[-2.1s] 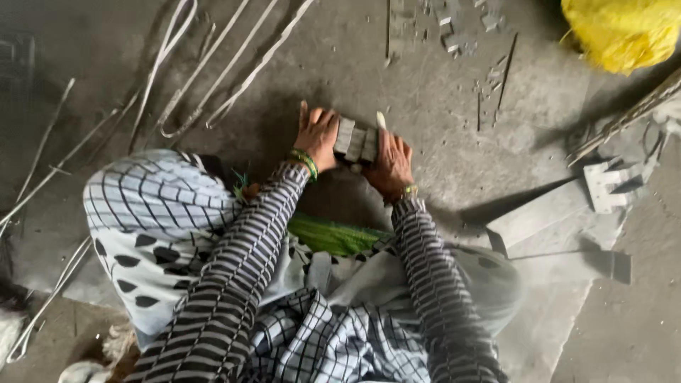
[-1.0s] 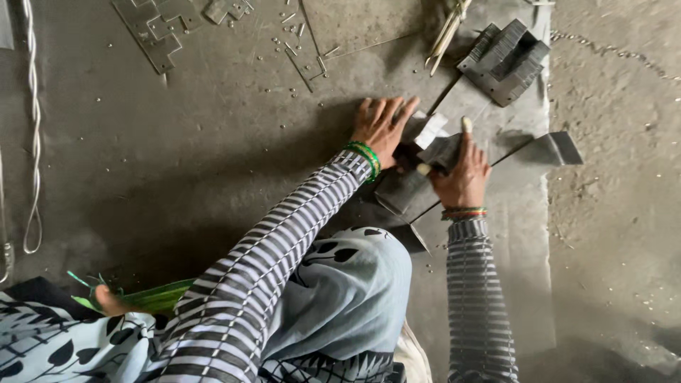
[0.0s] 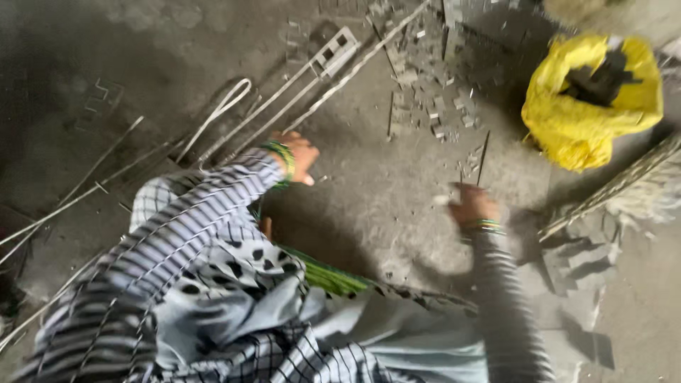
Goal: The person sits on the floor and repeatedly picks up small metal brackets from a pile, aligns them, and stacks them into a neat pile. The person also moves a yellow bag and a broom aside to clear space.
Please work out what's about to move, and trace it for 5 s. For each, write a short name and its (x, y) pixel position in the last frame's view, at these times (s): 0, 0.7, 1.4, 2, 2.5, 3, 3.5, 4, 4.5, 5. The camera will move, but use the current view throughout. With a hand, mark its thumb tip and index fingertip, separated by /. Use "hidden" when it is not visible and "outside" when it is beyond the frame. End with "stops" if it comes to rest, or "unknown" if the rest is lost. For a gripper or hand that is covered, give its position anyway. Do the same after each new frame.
twisted wire rod: (356, 66) (354, 34) (404, 32) outside (443, 35) outside outside (481, 22) outside outside
loose heap of E-shaped metal plates: (447, 59) (447, 59) (436, 25) outside (449, 16) (446, 5) (455, 25) (449, 16) (443, 12) (439, 42)
left hand: (315, 184)/(314, 159) (244, 16)/(245, 14) (328, 123)/(322, 103) (337, 141)/(333, 126) (336, 138)/(332, 122) (341, 147)/(337, 129) (325, 157)/(325, 142) (326, 150)/(323, 139) (332, 146)/(331, 132) (322, 169)/(331, 145)
right hand: (452, 202)/(457, 187) (304, 115)/(313, 117) (407, 147)/(412, 130) (462, 11)/(468, 6) (445, 139)/(449, 124) (482, 81)/(484, 72) outside (458, 141)/(460, 140) (466, 96)/(460, 91) outside

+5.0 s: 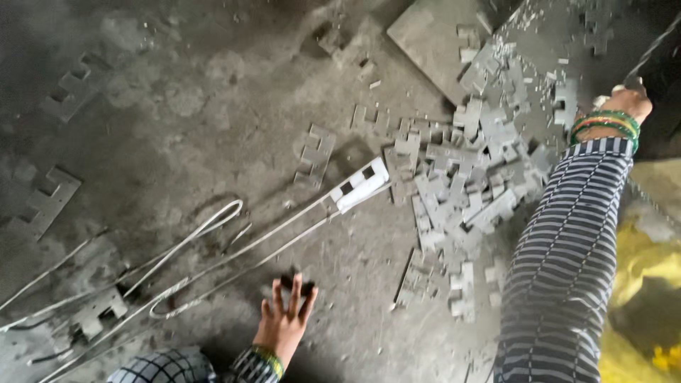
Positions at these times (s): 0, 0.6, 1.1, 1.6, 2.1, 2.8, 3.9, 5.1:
twisted wire rod: (654, 45) (613, 97) (573, 146) (508, 235) (449, 382) (523, 121) (517, 355) (476, 326)
loose heap of E-shaped metal plates: (473, 160) (477, 169) (496, 151) (501, 160) (501, 218) (475, 159) (438, 243) (430, 244)
left hand: (296, 313)/(313, 286) (299, 306)/(318, 278) (305, 295)/(323, 268) (315, 276)/(328, 256) (342, 313)/(342, 274) (331, 377)/(333, 342) outside/(312, 358) outside/(305, 343)
right hand: (622, 78)/(641, 73) (557, 149)/(572, 139) (490, 260)/(487, 247) (463, 339)/(469, 320) outside (497, 196)/(498, 189) outside outside

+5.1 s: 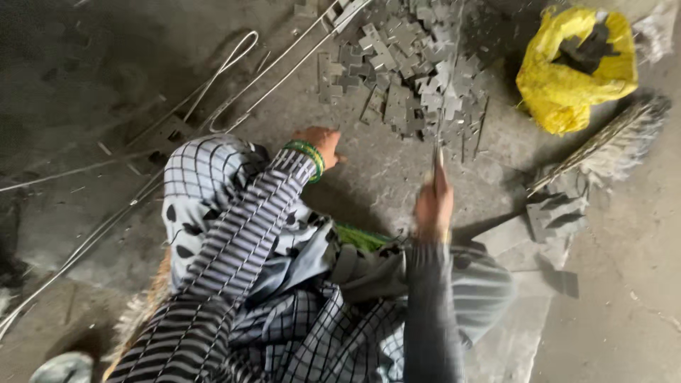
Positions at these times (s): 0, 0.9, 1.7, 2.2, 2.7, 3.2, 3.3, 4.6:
twisted wire rod: (449, 85) (384, 79) (311, 19) stops
hooked wire rod with loop handle: (211, 85) (211, 85) (211, 85) (127, 86) (170, 91) outside outside (414, 8)
loose heap of E-shaped metal plates: (404, 69) (409, 53) (409, 53) (409, 53) (409, 53) (409, 53) (409, 53) (409, 65)
left hand: (342, 162)/(331, 140) (315, 66)/(313, 54) (261, 27)/(260, 15) (255, 31)/(261, 24) (203, 22)/(205, 11) (332, 60)/(329, 55) (341, 69)/(338, 64) (295, 72)/(288, 64)
right hand: (432, 198)/(437, 174) (380, 126)/(377, 122) (259, 52)/(261, 34) (212, 52)/(198, 44) (266, 94)/(262, 74) (416, 51)/(402, 49) (414, 32)/(410, 31) (420, 74)/(425, 57)

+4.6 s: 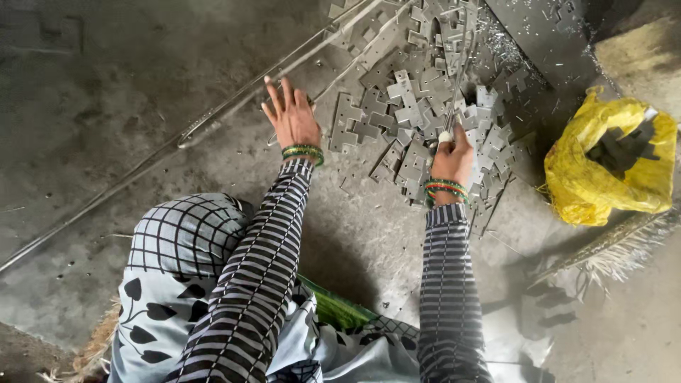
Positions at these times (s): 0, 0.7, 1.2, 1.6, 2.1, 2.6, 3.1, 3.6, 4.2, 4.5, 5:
twisted wire rod: (356, 59) (356, 59) (356, 59) (356, 59) (356, 59) (356, 59) (361, 31) outside outside (370, 42) (348, 141)
hooked wire rod with loop handle: (460, 69) (440, 100) (428, 178) (405, 179) (363, 165) (441, 177) (371, 130) (394, 107) (419, 82) (429, 127) (330, 113)
loose heap of E-shaped metal plates: (436, 122) (440, 117) (439, 150) (416, 147) (448, 150) (447, 152) (436, 151) (450, 153) stops
left hand: (306, 105)/(300, 95) (298, 96)/(287, 81) (343, 126)/(323, 109) (316, 175)/(300, 150) (355, 192)/(342, 170) (348, 139)/(343, 125) (312, 102)/(301, 97) (331, 53)/(330, 38) (336, 72)/(337, 62) (328, 115)/(318, 108) (339, 203)/(339, 186)
right hand: (449, 140)/(457, 122) (439, 171)/(442, 151) (428, 252)/(431, 233) (434, 257)/(430, 231) (403, 235)/(400, 214) (428, 261)/(433, 239) (347, 192)/(357, 175) (329, 147)/(338, 129) (387, 143)/(397, 132) (391, 194)/(403, 174) (323, 203)/(343, 179)

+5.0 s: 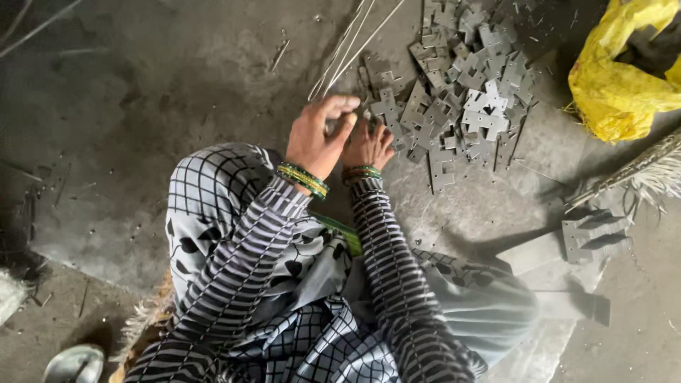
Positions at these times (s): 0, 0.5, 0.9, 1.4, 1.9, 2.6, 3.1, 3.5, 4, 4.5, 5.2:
small bunch of E-shaped metal plates: hidden hidden (401, 132) (394, 127) (391, 146) (381, 127) (366, 118) (359, 123) (375, 143) (366, 140) (347, 121)
left hand: (353, 112)/(352, 97) (381, 123)/(380, 117) (381, 119)/(377, 122) (380, 114)/(377, 123) (400, 126)/(401, 133) (374, 91)/(391, 112) (352, 82)/(380, 111) (356, 92)/(375, 119) (373, 104)/(388, 131) (380, 109)/(371, 131) (355, 96)/(355, 118)
right hand: (345, 141)/(361, 117) (415, 170)/(413, 144) (420, 175)/(430, 164) (414, 178)/(428, 165) (427, 116)/(412, 94) (412, 84)/(415, 71) (413, 145)/(414, 130) (399, 150)/(416, 124) (403, 190)/(415, 162) (432, 177)/(439, 172) (408, 173)/(419, 174)

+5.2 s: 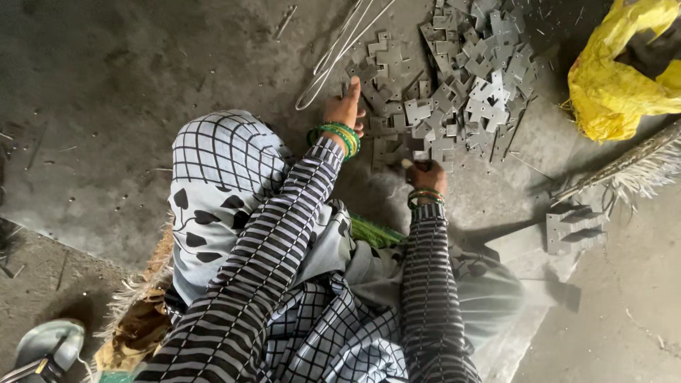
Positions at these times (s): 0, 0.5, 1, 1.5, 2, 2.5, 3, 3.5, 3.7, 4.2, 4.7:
small bunch of E-shaped metal plates: (349, 106) (384, 134) (382, 107) (397, 109) (405, 133) (392, 120) (345, 95) (390, 127) (383, 102) (369, 97) (357, 100)
left hand: (359, 80)/(358, 103) (388, 103)/(400, 124) (383, 101)/(393, 110) (396, 108)/(401, 117) (407, 123)/(414, 133) (390, 78)/(417, 111) (355, 73)/(355, 95) (403, 104)/(408, 130) (395, 88)/(399, 113) (365, 72)/(384, 95) (338, 64)/(365, 77)
right hand: (409, 162)/(420, 163) (425, 124)/(424, 107) (405, 145)/(405, 125) (495, 146)/(499, 147) (466, 105)/(462, 102) (454, 100)/(451, 95) (417, 140)/(423, 138) (437, 157)/(422, 144) (448, 142)/(458, 128) (430, 130)/(439, 127) (422, 115)/(412, 101)

